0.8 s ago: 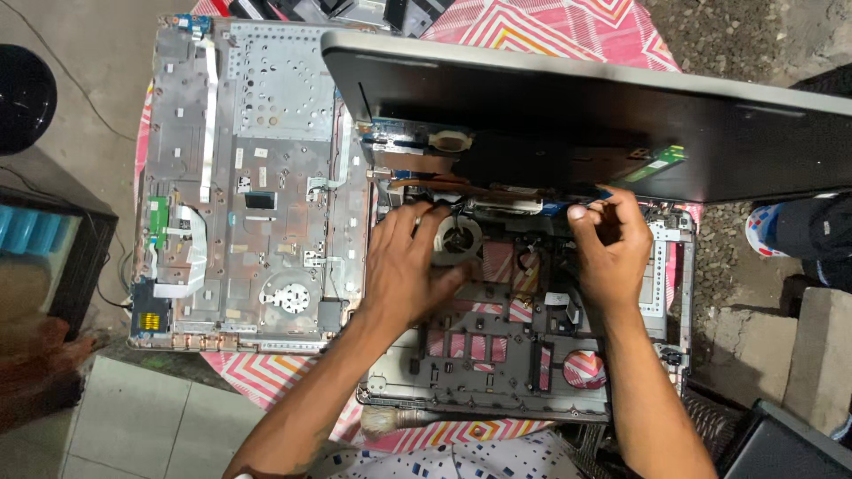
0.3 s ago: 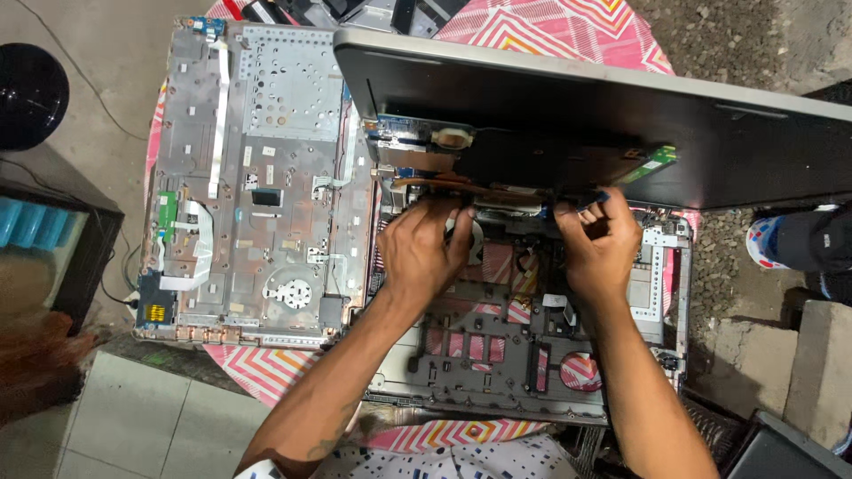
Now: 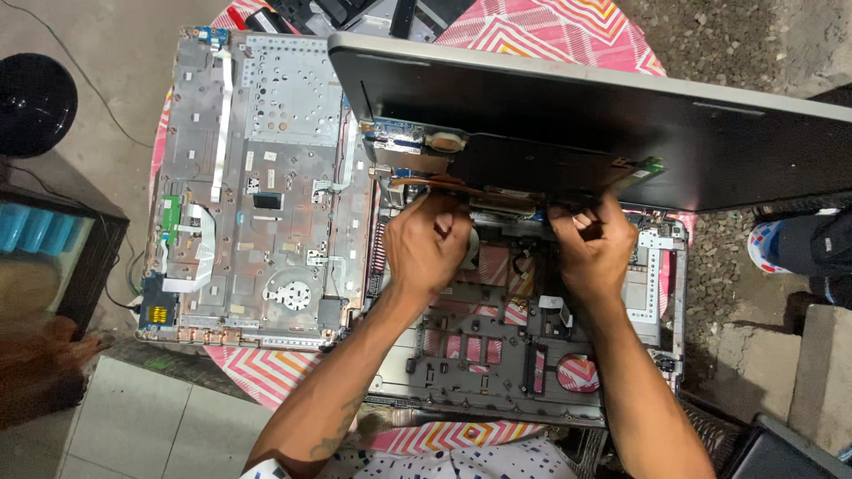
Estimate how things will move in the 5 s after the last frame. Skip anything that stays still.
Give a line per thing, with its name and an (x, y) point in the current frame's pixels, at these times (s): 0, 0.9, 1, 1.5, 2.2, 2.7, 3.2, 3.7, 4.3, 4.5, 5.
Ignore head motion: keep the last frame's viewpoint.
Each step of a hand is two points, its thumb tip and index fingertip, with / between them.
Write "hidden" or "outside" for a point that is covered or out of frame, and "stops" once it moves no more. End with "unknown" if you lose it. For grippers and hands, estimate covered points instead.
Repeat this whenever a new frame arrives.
silver laptop cooling fan: (459, 242) (390, 264) (395, 279) (407, 292) (369, 265) (369, 251) (323, 254) (353, 254) (358, 257) stops
left hand: (459, 217)/(452, 225) (364, 250)/(368, 263) (377, 242)/(382, 252) (376, 248)/(389, 237) (349, 278)/(332, 256) (371, 271)/(346, 236) (318, 269)/(291, 254) (340, 267)/(319, 250) (340, 268)/(323, 254) stops
right hand: (556, 208)/(570, 207) (582, 246)/(588, 241) (489, 272)/(500, 250) (433, 290)/(426, 263) (509, 294)/(506, 269) (395, 442)/(391, 427) (400, 419)/(396, 410) (405, 418)/(403, 404) (409, 414)/(407, 404) (407, 413)/(403, 402) (406, 417)/(401, 411)

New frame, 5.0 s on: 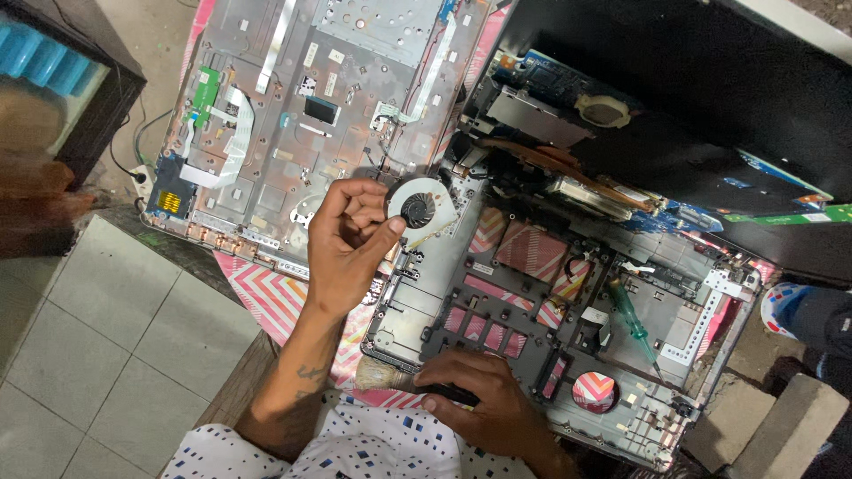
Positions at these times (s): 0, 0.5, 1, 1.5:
silver laptop cooling fan: (421, 210) (453, 222) (478, 229) (472, 227)
left hand: (402, 221)/(384, 194) (437, 238)/(446, 184) (475, 253)/(462, 194) (474, 274)/(460, 207)

